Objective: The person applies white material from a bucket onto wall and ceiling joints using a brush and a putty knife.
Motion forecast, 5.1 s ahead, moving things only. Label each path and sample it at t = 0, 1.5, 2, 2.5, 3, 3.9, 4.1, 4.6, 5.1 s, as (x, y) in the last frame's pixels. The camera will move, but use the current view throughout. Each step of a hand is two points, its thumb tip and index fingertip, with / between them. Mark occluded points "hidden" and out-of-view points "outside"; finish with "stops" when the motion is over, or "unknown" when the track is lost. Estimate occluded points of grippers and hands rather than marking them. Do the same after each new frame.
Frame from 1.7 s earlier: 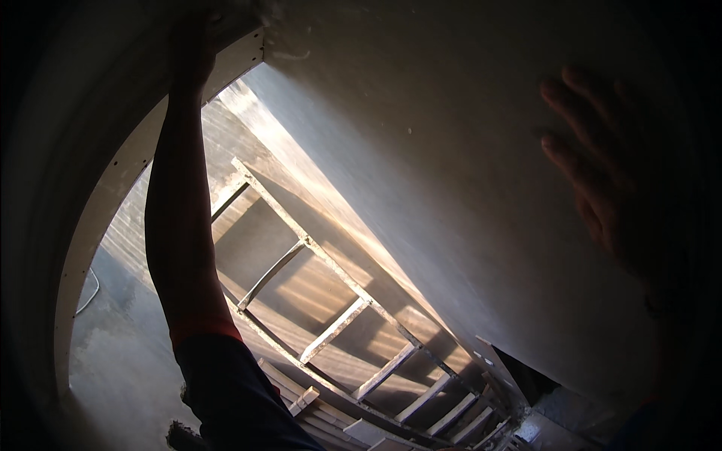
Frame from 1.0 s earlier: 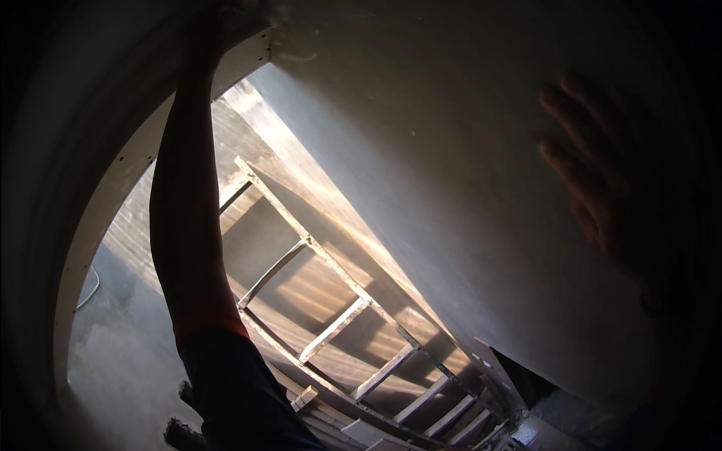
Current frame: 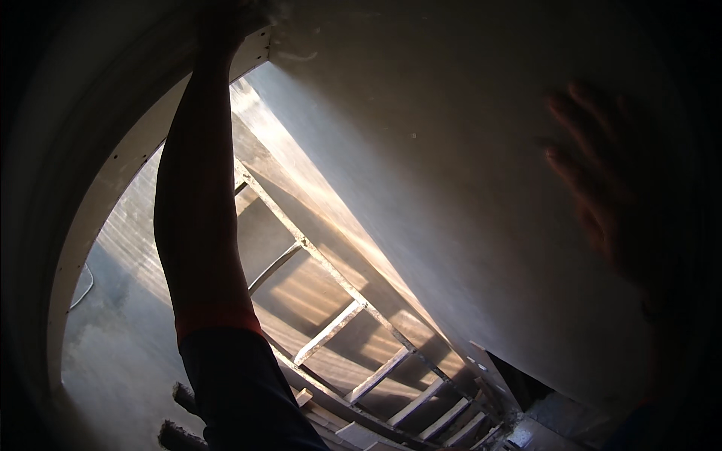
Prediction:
left hand: (242, 4)/(241, 7) outside (177, 46)/(176, 42) (236, 10)/(230, 13) (222, 17)/(215, 16) (220, 20)/(219, 12) (226, 19)/(230, 9) (222, 25)/(232, 10) (211, 25)/(208, 17)

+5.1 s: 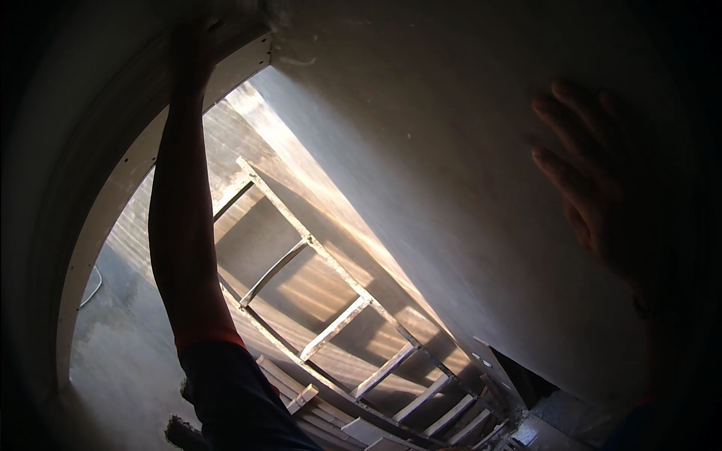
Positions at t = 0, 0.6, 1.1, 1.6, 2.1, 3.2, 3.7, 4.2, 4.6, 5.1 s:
small folded piece of sandpaper: hidden (244, 17) (235, 21) (227, 25) hidden hidden hidden hidden hidden hidden
left hand: (214, 32)/(210, 24) (234, 18)/(232, 17) (202, 32)/(198, 28) (237, 23)/(226, 22) (237, 15)/(236, 15) (252, 31)/(250, 27) (235, 41)/(233, 36) (233, 47)/(231, 40) (251, 35)/(251, 30) (243, 36)/(242, 30)

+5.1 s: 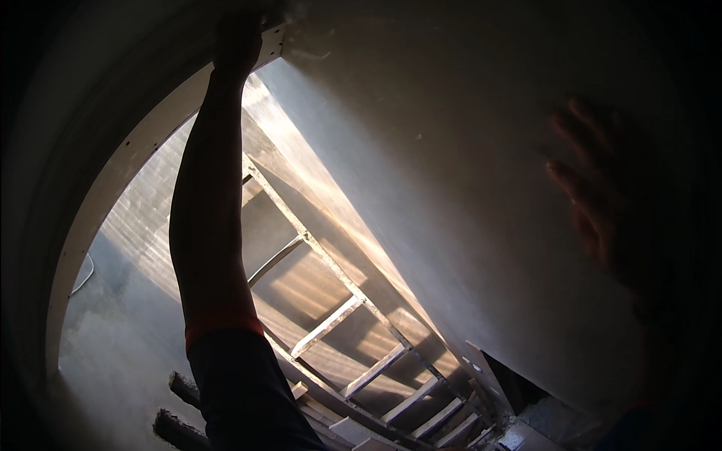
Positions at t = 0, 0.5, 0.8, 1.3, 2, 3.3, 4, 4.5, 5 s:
small folded piece of sandpaper: hidden (225, 44) (221, 45) (327, 95) (544, 60) outside (280, 0) outside outside
left hand: (259, 22)/(260, 16) (226, 45)/(228, 37) (221, 50)/(225, 39) (336, 88)/(319, 73) (517, 77)/(529, 58) (481, 84)/(422, 63) (474, 84)/(425, 67) (470, 85)/(425, 69) unknown
right hand: (595, 192)/(574, 165) (588, 186)/(575, 163) (587, 189)/(572, 162) (586, 188)/(568, 151) (581, 60)/(554, 70) outside outside outside outside

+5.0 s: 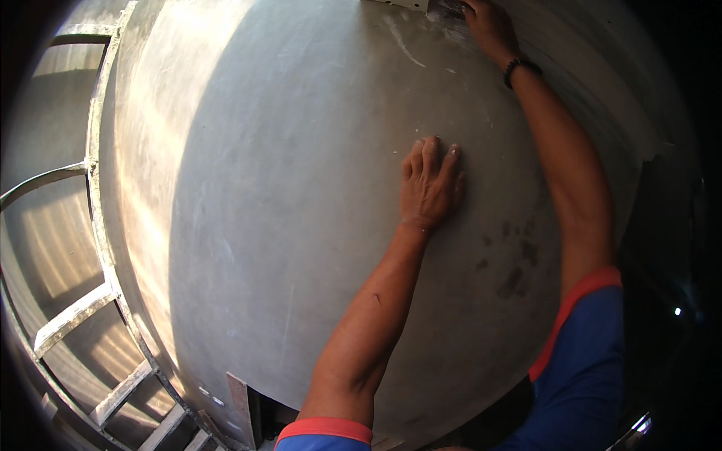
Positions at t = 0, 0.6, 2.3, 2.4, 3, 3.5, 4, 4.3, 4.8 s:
small folded piece of sandpaper: (452, 8) (470, 16) (471, 2) (466, 2) (462, 6) outside (484, 3) outside (478, 1)
right hand: (464, 5)/outside (481, 17)/(471, 7) (484, 1)/outside (481, 4)/outside (489, 14)/outside (484, 5)/outside (498, 9)/outside outside (495, 7)/outside

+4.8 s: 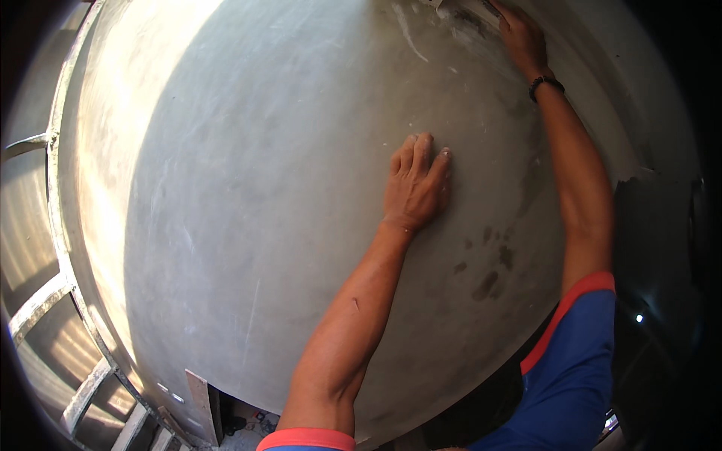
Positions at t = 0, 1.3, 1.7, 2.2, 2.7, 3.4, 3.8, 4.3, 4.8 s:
small folded piece of sandpaper: (492, 8) (485, 11) (477, 8) (482, 2) (484, 4) (485, 3) (514, 21) (498, 53) (477, 121)
right hand: (508, 18)/outside (503, 14)/(497, 8) (493, 5)/(492, 1) (481, 2)/(483, 2) (488, 4)/(492, 2) outside (514, 19)/(517, 21) (517, 53)/(509, 58) (492, 132)/(481, 118)

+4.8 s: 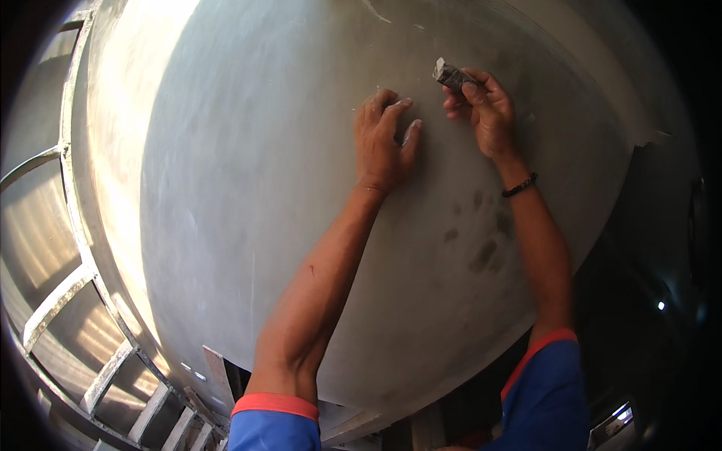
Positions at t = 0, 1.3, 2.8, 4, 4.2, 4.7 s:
small folded piece of sandpaper: (450, 76) (455, 72) (441, 89) (496, 66) (497, 50) outside
left hand: (415, 123)/(406, 98) (451, 68)/(447, 62) (433, 65)/(432, 77) (429, 89)/(426, 71) (429, 92)/(426, 73) (415, 91)/(410, 60)
right hand: (467, 84)/(456, 72) (468, 84)/(455, 74) (453, 95)/(444, 82) (516, 77)/(502, 64) (514, 57)/(504, 44) outside

